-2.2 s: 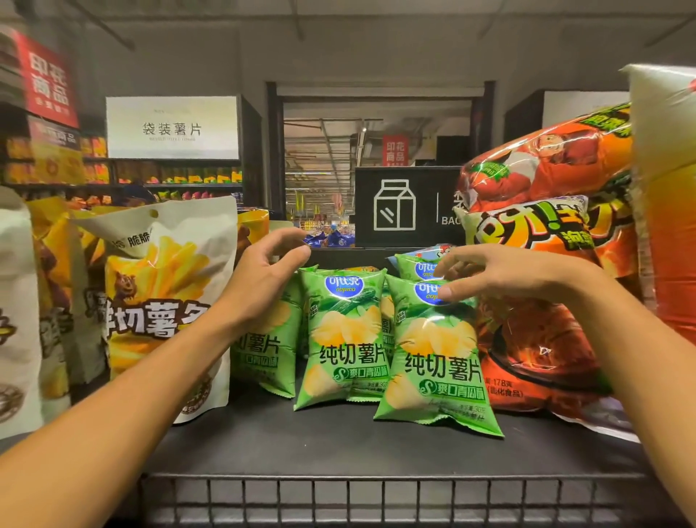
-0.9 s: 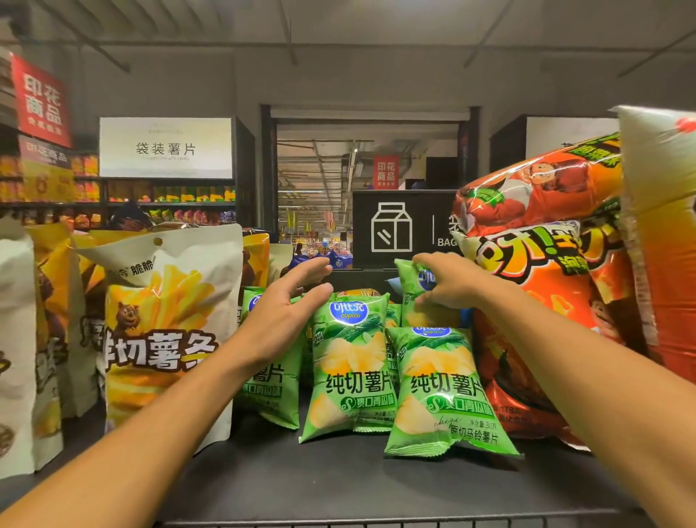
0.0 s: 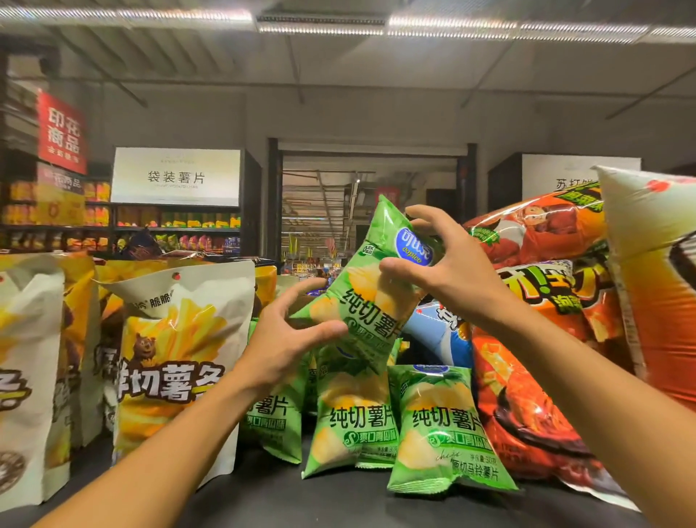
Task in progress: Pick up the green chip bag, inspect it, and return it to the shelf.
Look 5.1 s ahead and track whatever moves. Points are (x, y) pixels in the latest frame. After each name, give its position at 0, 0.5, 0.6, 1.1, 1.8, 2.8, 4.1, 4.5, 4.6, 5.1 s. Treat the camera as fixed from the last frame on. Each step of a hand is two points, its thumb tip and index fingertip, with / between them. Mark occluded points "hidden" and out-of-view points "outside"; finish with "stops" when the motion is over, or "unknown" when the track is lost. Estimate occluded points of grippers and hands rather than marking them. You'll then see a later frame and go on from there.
green chip bag: (372, 285) (375, 305) (380, 309) (386, 314) (394, 293) (413, 291) (406, 303) (398, 323) (396, 320) (393, 296)
left hand: (343, 332)/(331, 282) (324, 304)/(307, 267) (324, 306)/(309, 268) (334, 310)/(336, 286) (342, 329)/(324, 277) (353, 332)/(340, 291) (364, 347)/(364, 307) (347, 318)/(346, 289) (346, 317)/(341, 290) (328, 308)/(328, 279)
right hand: (380, 266)/(399, 213) (427, 323)/(409, 291) (426, 317)/(408, 299) (429, 317)/(408, 299) (432, 315)/(424, 286) (457, 286)/(439, 264) (425, 320)/(406, 299) (424, 335)/(395, 307) (423, 334)/(396, 301) (433, 341)/(420, 283)

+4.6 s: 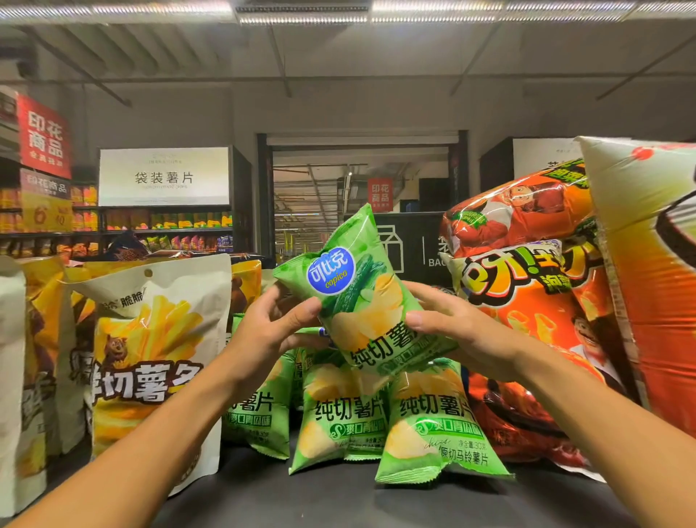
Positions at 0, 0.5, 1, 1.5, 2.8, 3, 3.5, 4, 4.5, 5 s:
green chip bag: (363, 304) (360, 279) (372, 283) (368, 279) (360, 289) (347, 283) (344, 290) (341, 276) (365, 289) (373, 288)
left hand: (322, 306)/(320, 279) (306, 298)/(308, 268) (311, 306)/(306, 255) (306, 288)/(307, 277) (311, 303)/(302, 258) (301, 294)/(297, 261) (305, 295)/(295, 250) (321, 306)/(325, 278) (335, 329)/(330, 282) (351, 353)/(347, 289)
right hand: (404, 320)/(379, 288) (415, 326)/(401, 268) (422, 330)/(405, 251) (421, 319)/(403, 259) (420, 273)/(402, 267) (440, 282)/(403, 251) (401, 351)/(380, 264) (403, 322)/(367, 297) (400, 335)/(375, 298) (397, 340)/(383, 280)

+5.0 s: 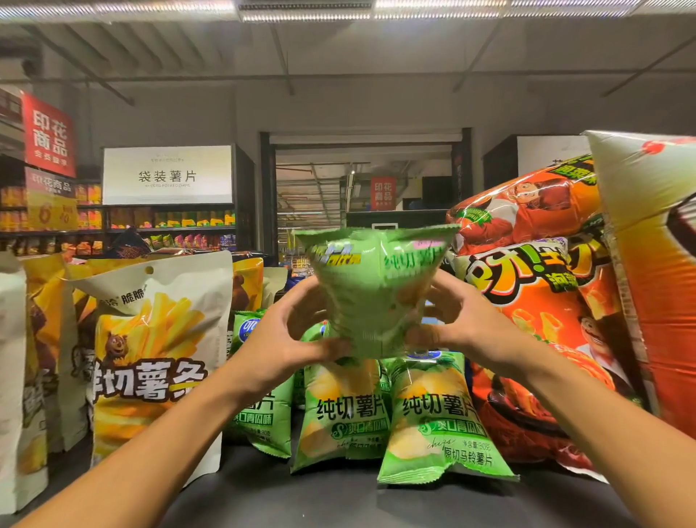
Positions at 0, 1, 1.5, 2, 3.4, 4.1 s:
green chip bag: (375, 285) (371, 308) (372, 307) (382, 320) (400, 264) (388, 284)
left hand: (353, 351)/(349, 287) (356, 359)/(354, 314) (350, 333)/(322, 258) (332, 311)/(326, 273) (351, 336)/(358, 277) (357, 328)/(369, 294)
right hand: (400, 339)/(386, 278) (393, 352)/(383, 277) (406, 300)/(383, 286) (405, 276)/(380, 285) (417, 281)/(405, 264) (402, 308)/(393, 272)

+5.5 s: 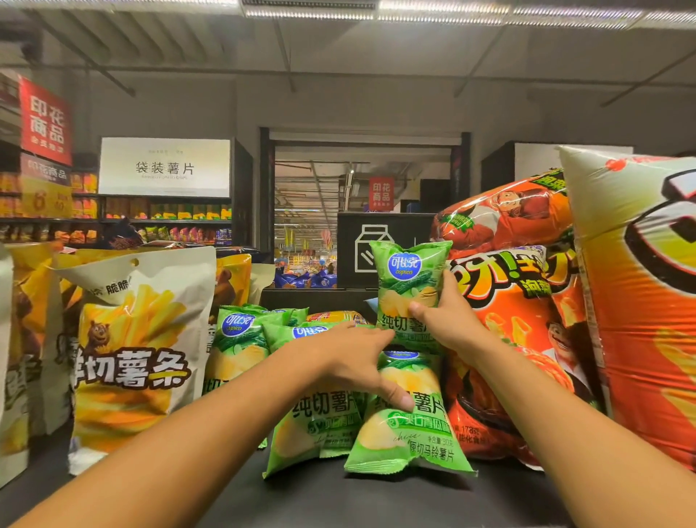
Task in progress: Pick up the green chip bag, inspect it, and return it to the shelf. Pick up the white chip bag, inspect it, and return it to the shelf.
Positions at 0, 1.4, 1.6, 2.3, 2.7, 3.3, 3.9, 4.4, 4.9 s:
green chip bag: (410, 296) (407, 313) (407, 313) (407, 313) (407, 313) hidden hidden hidden hidden
green chip bag: (409, 409) (399, 386) (401, 400) (399, 398) (393, 389) (400, 363) (402, 371) (395, 362) (395, 362)
green chip bag: (315, 398) (311, 394) (312, 395) (310, 388) (308, 373) (303, 366) stops
left hand: (412, 406)/(392, 337) (410, 398)/(386, 309) (402, 406)/(386, 322) (331, 388)/(298, 390) (307, 402)/(294, 373) (292, 400)/(281, 366) (290, 394)/(257, 333) (89, 384)/(86, 349) (64, 414)/(71, 347)
right hand: (410, 306)/(432, 269) (406, 303)/(415, 303) (404, 356)/(408, 316) (363, 387)/(373, 324) (373, 386)/(370, 307) (379, 381)/(374, 295) (376, 356)/(384, 289) (262, 335)/(274, 285) (143, 385)/(196, 338)

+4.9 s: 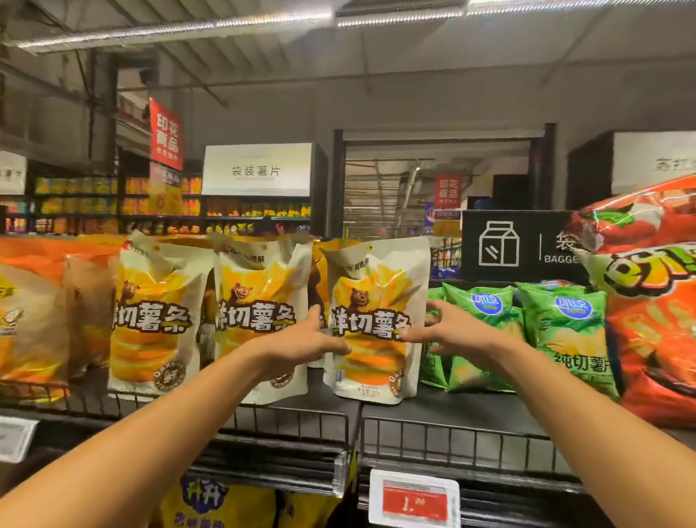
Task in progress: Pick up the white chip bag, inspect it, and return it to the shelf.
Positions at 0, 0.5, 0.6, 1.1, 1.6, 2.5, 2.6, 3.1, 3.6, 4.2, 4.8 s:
white and yellow chip bag: (375, 320) (374, 303) (374, 293) (389, 279) (391, 269) (395, 280) (395, 282) (400, 289) (399, 286) (390, 291) (390, 291)
left hand: (353, 351)/(325, 308) (347, 336)/(339, 294) (349, 324)/(340, 289) (368, 299)/(370, 271) (371, 283)/(371, 267) (374, 312)/(367, 284) (377, 319)/(365, 288) (372, 329)/(370, 296) (375, 322)/(371, 292) (363, 288)/(377, 298) (361, 284)/(381, 298)
right hand: (395, 337)/(407, 309) (385, 328)/(395, 308) (389, 315)/(399, 301) (398, 308)/(399, 282) (402, 292)/(409, 275) (409, 331)/(409, 291) (410, 332)/(411, 292) (409, 336)/(403, 291) (410, 338)/(406, 299) (416, 289)/(402, 297) (418, 280)/(400, 301)

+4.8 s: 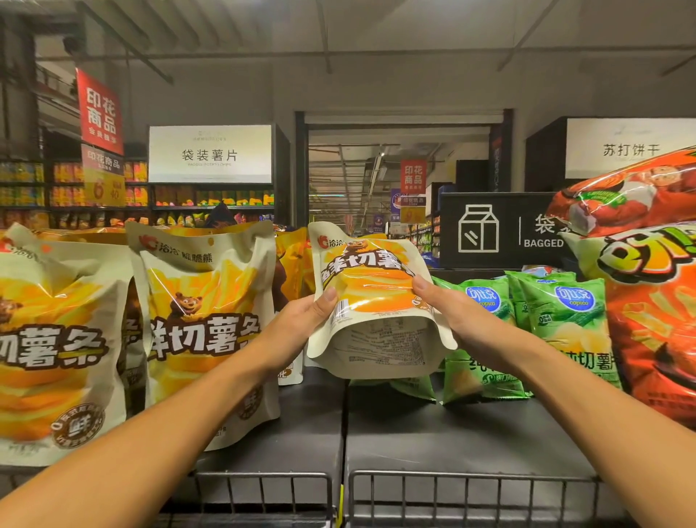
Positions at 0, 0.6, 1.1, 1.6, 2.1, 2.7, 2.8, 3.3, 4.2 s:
white and yellow chip bag: (375, 292) (373, 271) (380, 269) (383, 247) (379, 271) (381, 272) (374, 283) (376, 285) (379, 297)
left hand: (340, 287)/(364, 301) (346, 302)/(347, 282) (347, 313)/(344, 274) (368, 324)/(347, 243) (365, 323)/(341, 251) (354, 321)/(349, 254) (354, 323)/(348, 259) (349, 296)/(358, 271) (350, 307)/(358, 284)
right hand: (411, 278)/(386, 302) (406, 304)/(393, 287) (410, 312)/(400, 277) (431, 282)/(407, 258) (419, 294)/(400, 254) (411, 301)/(393, 267) (407, 306)/(393, 265) (414, 306)/(393, 269) (411, 323)/(401, 284)

